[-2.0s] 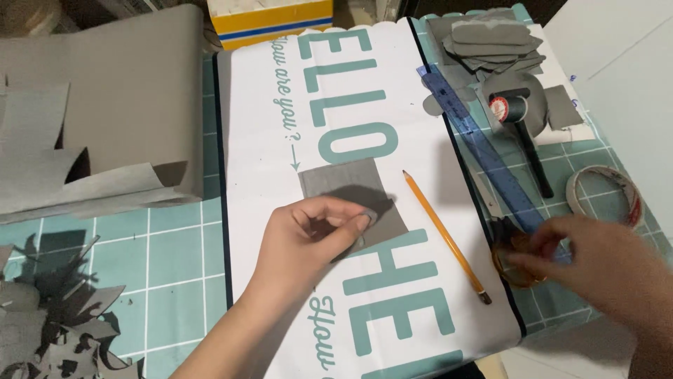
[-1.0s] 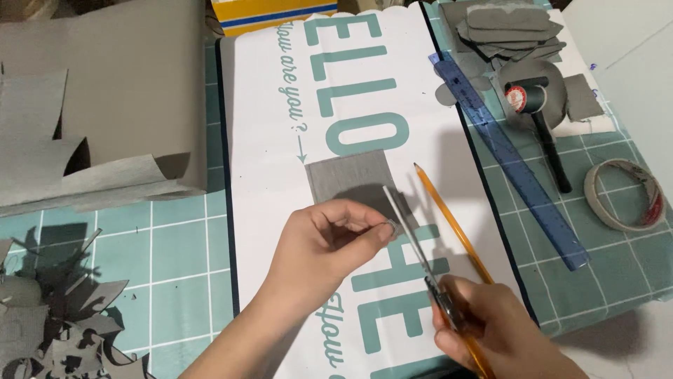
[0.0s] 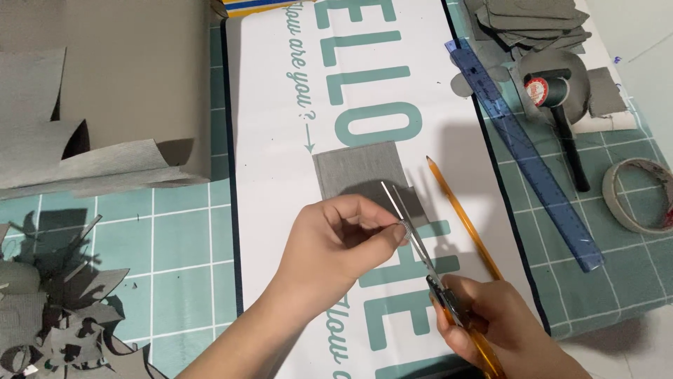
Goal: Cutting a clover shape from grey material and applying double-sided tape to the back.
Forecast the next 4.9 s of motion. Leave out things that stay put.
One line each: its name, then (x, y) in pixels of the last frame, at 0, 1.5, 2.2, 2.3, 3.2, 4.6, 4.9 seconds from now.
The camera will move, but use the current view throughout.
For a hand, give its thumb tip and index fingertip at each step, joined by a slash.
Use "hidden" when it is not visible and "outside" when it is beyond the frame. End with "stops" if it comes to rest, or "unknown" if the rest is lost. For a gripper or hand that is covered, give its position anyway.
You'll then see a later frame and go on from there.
orange-handled scissors: (439, 290) (511, 268) (530, 216) (525, 210) stops
small grey heart cutout: (404, 228) (408, 225) (419, 228) (423, 229) (415, 213) (388, 214) (388, 214)
left hand: (401, 231)/(397, 234) (403, 229)/(404, 231) (409, 233)/(411, 229) (416, 237)/(414, 232) (380, 212)/(387, 200) (378, 227)/(385, 209) (379, 227)/(385, 209)
right hand: (437, 321)/(450, 332) (492, 287)/(490, 294) (526, 256)/(521, 241) (477, 255)/(464, 247) (428, 212)/(428, 216) (393, 228)/(396, 222) (394, 225)/(398, 220)

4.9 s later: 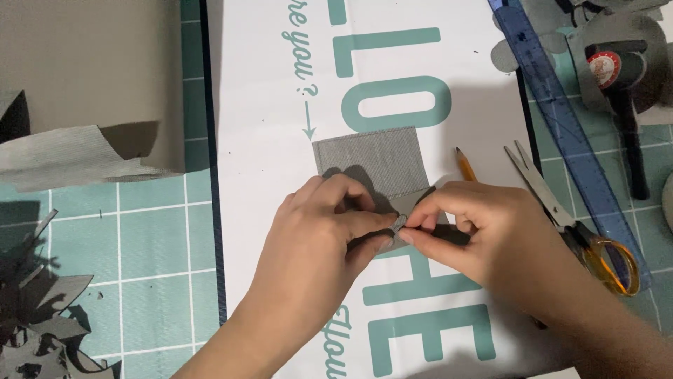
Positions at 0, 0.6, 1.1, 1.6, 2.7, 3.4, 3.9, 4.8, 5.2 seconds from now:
left hand: (389, 239)/(398, 219) (388, 240)/(398, 218) (385, 240)/(397, 217) (385, 238)/(400, 220) (389, 238)/(397, 222) (384, 250)/(395, 215) (388, 242)/(396, 223) (387, 253)/(382, 217) (388, 248)/(382, 215)
right hand: (408, 237)/(413, 233) (407, 244)/(416, 231) (405, 249)/(414, 227) (405, 238)/(406, 227) (406, 243)/(414, 238) (407, 242)/(403, 219) (407, 240)/(400, 220) (414, 242)/(411, 222) (416, 239)/(415, 221)

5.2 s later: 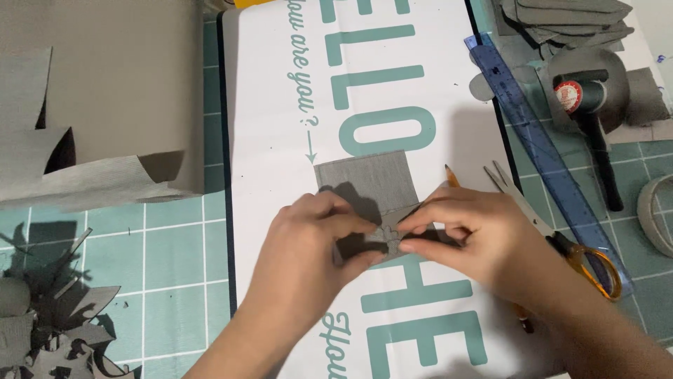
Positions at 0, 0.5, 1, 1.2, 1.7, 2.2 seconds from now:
left hand: (381, 258)/(374, 228) (319, 195)/(320, 198) (337, 215)/(343, 210) (376, 257)/(369, 221) (381, 256)/(376, 231) (381, 255)/(377, 232)
right hand: (405, 249)/(404, 233) (391, 260)/(388, 229) (392, 257)/(386, 230) (400, 253)/(401, 220) (400, 249)/(396, 225) (400, 248)/(393, 227)

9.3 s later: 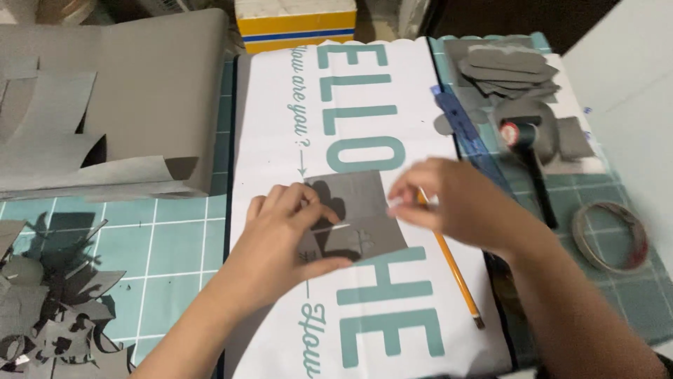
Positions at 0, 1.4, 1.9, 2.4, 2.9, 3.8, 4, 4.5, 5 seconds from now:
small grey heart cutout: (366, 240) (366, 240) (366, 240) (366, 240) (369, 243) (377, 247) (408, 250) (417, 251) (417, 249)
small grey heart cutout: (354, 238) (354, 238) (354, 238) (354, 238) (354, 238) (326, 267) (304, 267) hidden hidden
small grey heart cutout: (356, 248) (356, 248) (356, 248) (356, 248) (356, 249) (329, 281) (310, 290) stops
left hand: (349, 265)/(335, 221) (347, 270)/(343, 229) (346, 271)/(343, 227) (345, 271)/(341, 228) (359, 252)/(359, 231) (328, 287)/(325, 264) (305, 279)/(302, 268) (344, 271)/(343, 226) (339, 247)/(333, 203)
right hand: (394, 213)/(393, 204) (361, 260)/(357, 233) (368, 261)/(365, 234) (368, 259)/(368, 237) (366, 259)/(371, 237) (379, 251)/(380, 250) (413, 252)/(413, 257) (427, 251)/(426, 249) (420, 228)/(414, 227)

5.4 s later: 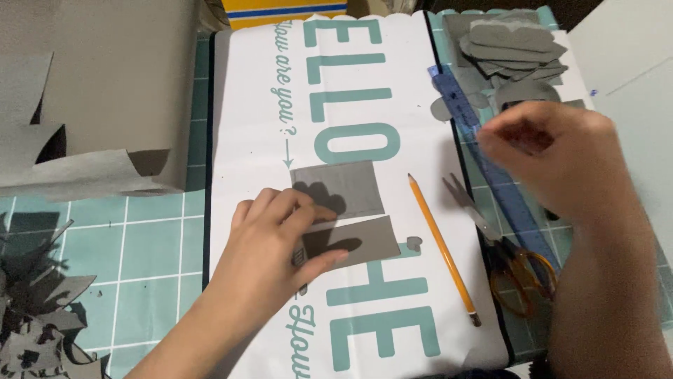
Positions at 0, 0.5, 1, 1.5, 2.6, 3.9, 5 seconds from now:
roll of double-sided tape: (608, 227) (608, 227) (608, 227) (608, 227) (608, 227) (526, 241) (377, 342)
narrow grey rectangle of material: (351, 242) (352, 245) (357, 249) (357, 268) (351, 298) (361, 309) (361, 309)
left hand: (346, 258)/(331, 218) (338, 258)/(335, 226) (330, 253)/(336, 239) (330, 247)/(335, 247) (365, 321)/(369, 294) outside/(379, 338) outside
right hand: (486, 139)/(488, 142) (531, 233)/(534, 232) (559, 263)/(562, 261) (421, 265)/(428, 263) (405, 301)/(373, 278) (526, 295)/(543, 313) (423, 357)/(428, 333)

